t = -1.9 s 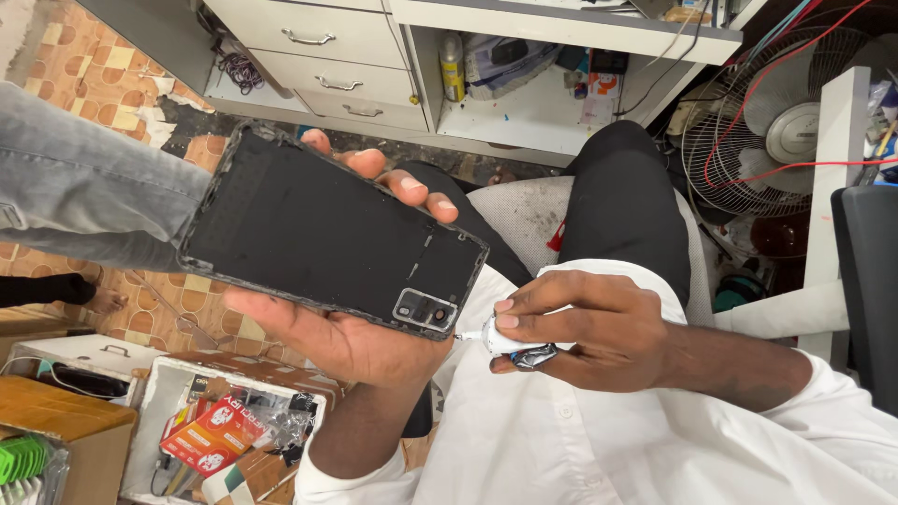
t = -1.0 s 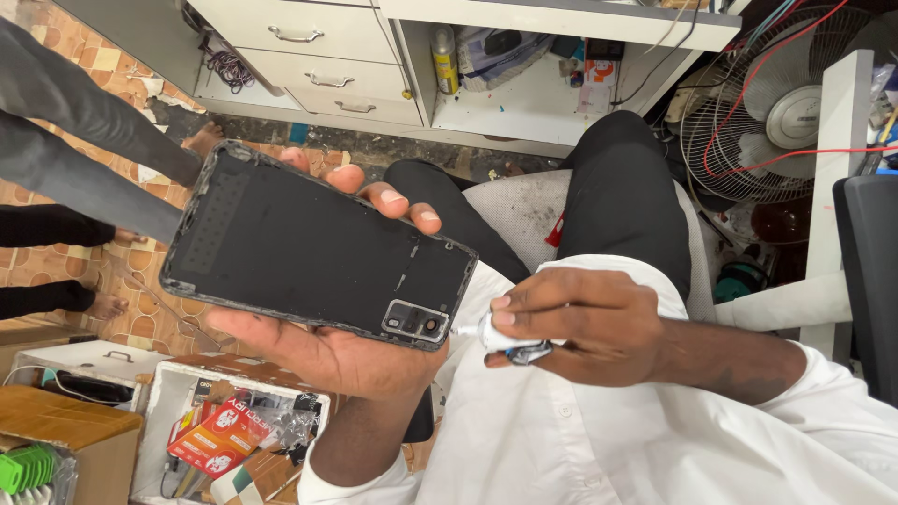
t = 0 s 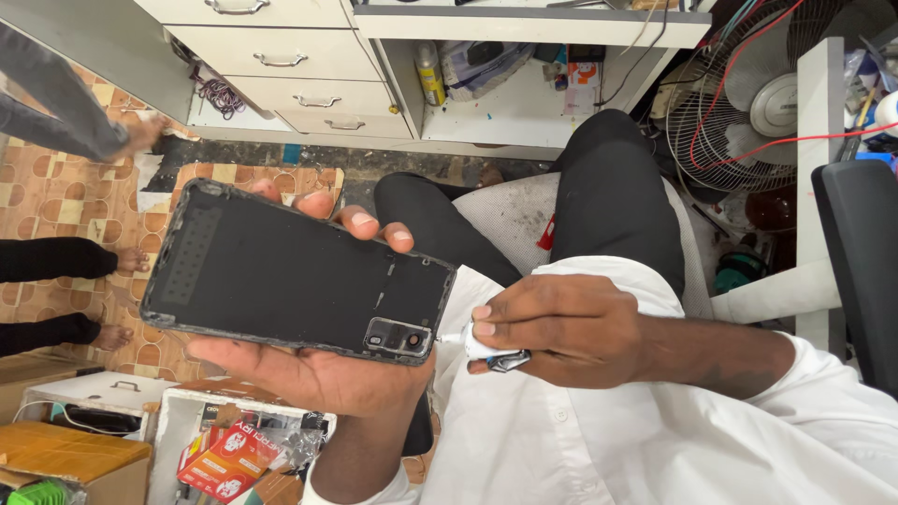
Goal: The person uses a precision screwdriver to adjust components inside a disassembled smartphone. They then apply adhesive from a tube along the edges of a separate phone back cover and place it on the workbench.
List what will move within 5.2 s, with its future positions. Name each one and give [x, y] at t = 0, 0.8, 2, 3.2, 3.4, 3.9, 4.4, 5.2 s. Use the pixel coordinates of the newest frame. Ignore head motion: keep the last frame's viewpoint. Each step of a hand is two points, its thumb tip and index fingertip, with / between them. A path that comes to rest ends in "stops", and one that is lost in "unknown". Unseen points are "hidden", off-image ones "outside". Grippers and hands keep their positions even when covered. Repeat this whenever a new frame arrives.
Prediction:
black phone back cover: [297, 276] [303, 280] [306, 286] [329, 249] [343, 243] [374, 232] [391, 235] [388, 238]
white adhesive tube: [490, 348] [498, 334] [510, 312] [524, 218] [516, 219] [508, 331] [475, 345] [484, 341]
left hand: [193, 354]/[269, 227] [199, 354]/[274, 229] [204, 359]/[279, 235] [220, 251]/[322, 171] [248, 210]/[354, 152] [300, 188]/[409, 157] [318, 192]/[423, 166] [319, 198]/[418, 171]
right hand: [481, 360]/[487, 322] [485, 353]/[491, 318] [493, 335]/[499, 294] [523, 236]/[510, 197] [535, 234]/[505, 199] [503, 353]/[497, 310] [470, 366]/[460, 329] [471, 358]/[467, 328]

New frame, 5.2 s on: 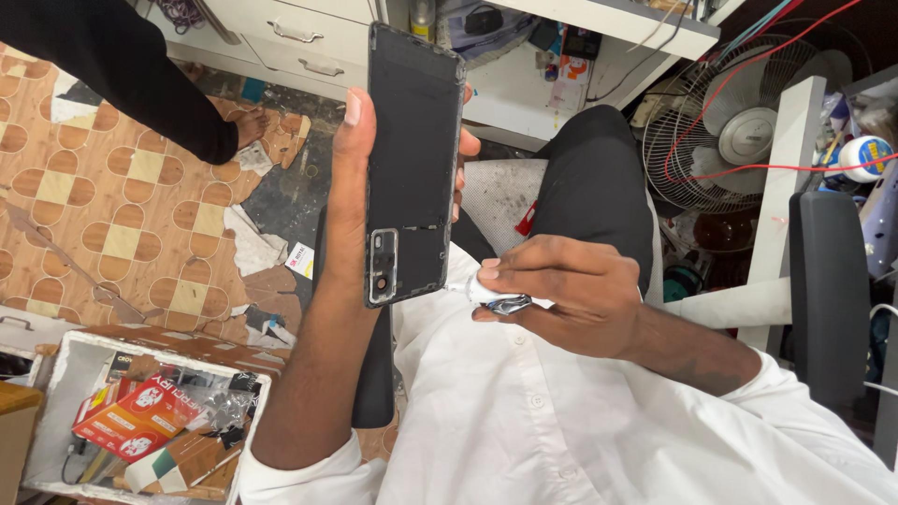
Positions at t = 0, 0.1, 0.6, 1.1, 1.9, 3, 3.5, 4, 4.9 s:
black phone back cover: [413, 166] [413, 165] [414, 167] [416, 172] [421, 182] [431, 196] [437, 199] [437, 203] [435, 208]
white adhesive tube: [498, 295] [492, 299] [497, 296] [499, 283] [499, 283] [496, 300] [507, 278] [499, 292] [507, 272]
left hand: [342, 101]/[454, 93] [339, 97]/[457, 96] [343, 102]/[452, 97] [351, 104]/[458, 101] [358, 109]/[462, 110] [379, 121]/[478, 128] [390, 126]/[483, 134] stops
right hand: [478, 311]/[484, 278] [480, 315]/[484, 282] [478, 313]/[481, 280] [484, 301]/[489, 268] [482, 305]/[486, 269] [487, 315]/[492, 277] [491, 300]/[498, 264] [487, 304]/[495, 269] [491, 293]/[496, 256]

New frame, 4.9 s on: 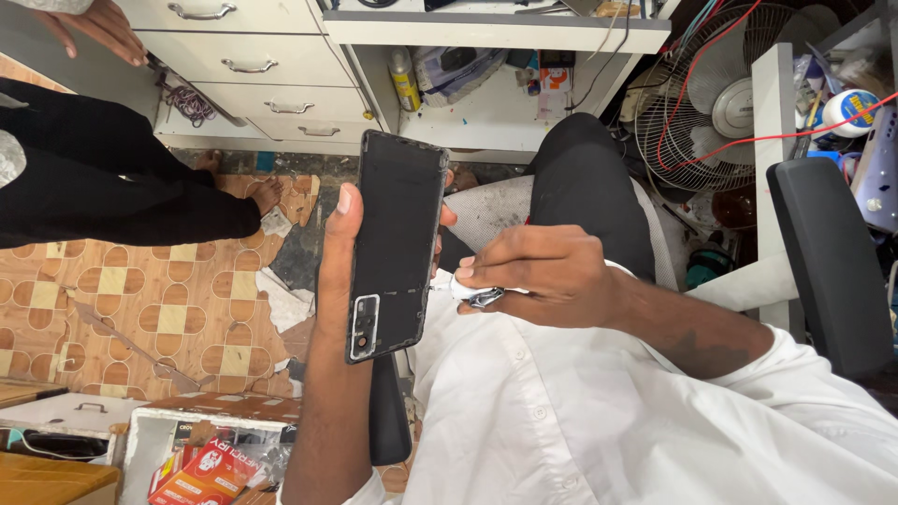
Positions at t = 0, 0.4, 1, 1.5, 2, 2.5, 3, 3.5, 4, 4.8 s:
black phone back cover: [396, 245] [396, 247] [398, 249] [398, 251] [397, 253] [396, 255] [394, 257] [398, 260] [400, 263] [405, 267]
white adhesive tube: [476, 292] [479, 286] [479, 276] [481, 272] [485, 261] [485, 248] [484, 247] [490, 232] [493, 235] [510, 209]
left hand: [340, 187]/[430, 175] [340, 188]/[431, 177] [343, 189]/[427, 184] [346, 191]/[433, 182] [342, 191]/[430, 183] [340, 192]/[433, 184] [342, 198]/[429, 184] [347, 200]/[431, 188] [351, 206]/[432, 193] [358, 205]/[439, 205]
right hand: [467, 314]/[460, 280] [467, 306]/[466, 272] [467, 297]/[466, 262] [470, 287]/[470, 253] [471, 282]/[473, 247] [476, 270]/[478, 234] [475, 265]/[478, 232] [478, 254]/[481, 221] [484, 249]/[491, 216] [496, 227]/[505, 194]

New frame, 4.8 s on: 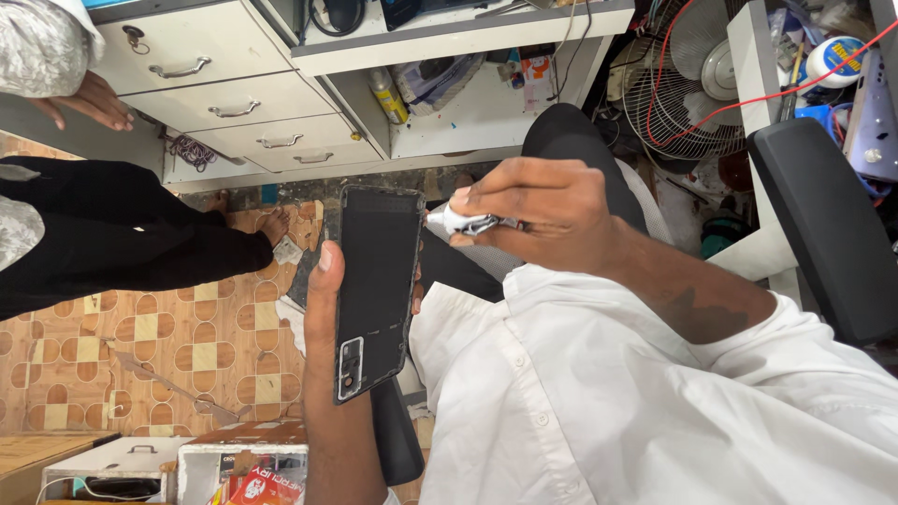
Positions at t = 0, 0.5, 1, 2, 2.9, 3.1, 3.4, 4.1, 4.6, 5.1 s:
black phone back cover: [377, 292] [381, 295] [387, 299] [410, 327] [398, 276] [268, 287] [192, 316] [221, 329] [213, 334] [204, 342]
white adhesive tube: [467, 220] [475, 212] [478, 225] [445, 177] [485, 245] [456, 223] [437, 309] [434, 335] [431, 335] [431, 326]
left hand: [318, 242]/[404, 226] [325, 249]/[408, 222] [331, 254]/[412, 231] [396, 283]/[429, 241] [457, 339]/[391, 204] [346, 365]/[290, 207] [286, 416]/[224, 226] [320, 417]/[259, 235] [315, 413]/[255, 238] [308, 421]/[240, 247]
right hand: [459, 239]/[456, 208] [469, 231]/[467, 197] [469, 244]/[470, 213] [463, 252]/[441, 221] [469, 203]/[455, 214] [475, 223]/[445, 183] [453, 332]/[431, 283] [440, 362]/[419, 319] [439, 359]/[416, 322] [437, 350]/[418, 314]

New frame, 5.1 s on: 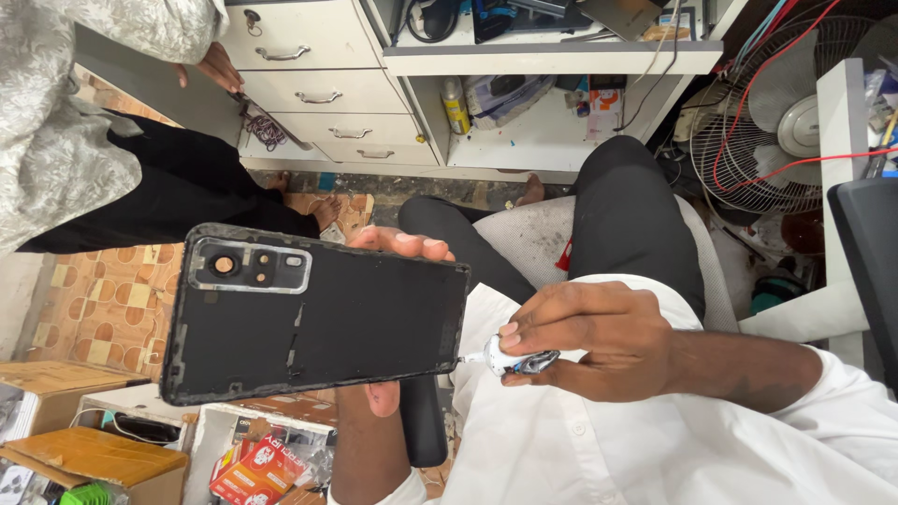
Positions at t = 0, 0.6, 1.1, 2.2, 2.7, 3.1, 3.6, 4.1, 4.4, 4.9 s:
black phone back cover: [317, 316] [315, 313] [312, 321] [311, 338] [309, 343] [316, 285] [436, 237] [442, 227] stops
white adhesive tube: [516, 359] [519, 351] [517, 361] [528, 321] [530, 324] [536, 280] [568, 228] [534, 314] [528, 318] [524, 314]
left hand: [382, 417]/[370, 240] [378, 418]/[369, 239] [373, 420]/[365, 243] [369, 435]/[361, 256] [367, 437]/[360, 260] [347, 266]/[375, 217] [427, 255]/[443, 206] [452, 259]/[447, 215] stops
right hand: [512, 384]/[512, 344] [512, 378]/[512, 341] [510, 380]/[511, 342] [517, 343]/[528, 305] [518, 344]/[529, 306] [525, 299]/[534, 262] [560, 242]/[564, 213] [514, 331]/[514, 301] [511, 332]/[512, 308] [506, 328]/[508, 306]

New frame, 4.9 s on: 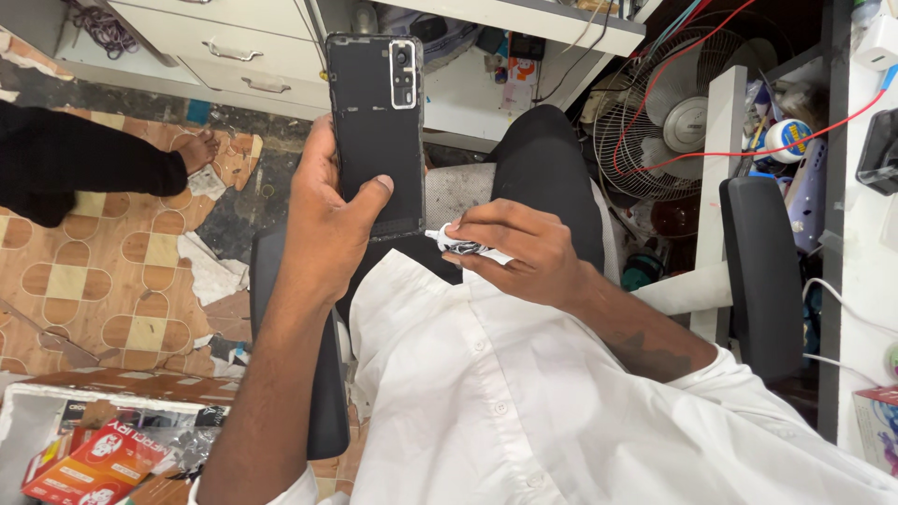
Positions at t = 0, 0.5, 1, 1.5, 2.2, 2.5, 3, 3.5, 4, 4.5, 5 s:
black phone back cover: [377, 137] [382, 137] [384, 137] [389, 142] [400, 153] [403, 157] [404, 159] stops
white adhesive tube: [469, 243] [469, 244] [469, 245] [473, 247] [471, 245] [473, 239] [470, 250] [474, 232] [472, 241] [478, 221] [482, 216]
left hand: [386, 179]/[380, 120] [391, 183]/[385, 121] [389, 187]/[382, 119] [391, 189]/[388, 128] [397, 200]/[393, 133] [399, 202]/[398, 138] [402, 204]/[401, 141] [402, 207]/[406, 146] stops
right hand: [448, 259]/[452, 234] [450, 260]/[454, 235] [451, 258]/[454, 236] [454, 260]/[456, 238] [456, 263]/[456, 240] [458, 257]/[458, 236] [459, 258]/[458, 238] [461, 251]/[463, 230] [464, 252]/[464, 230] [469, 237]/[470, 217] [471, 230]/[474, 205]

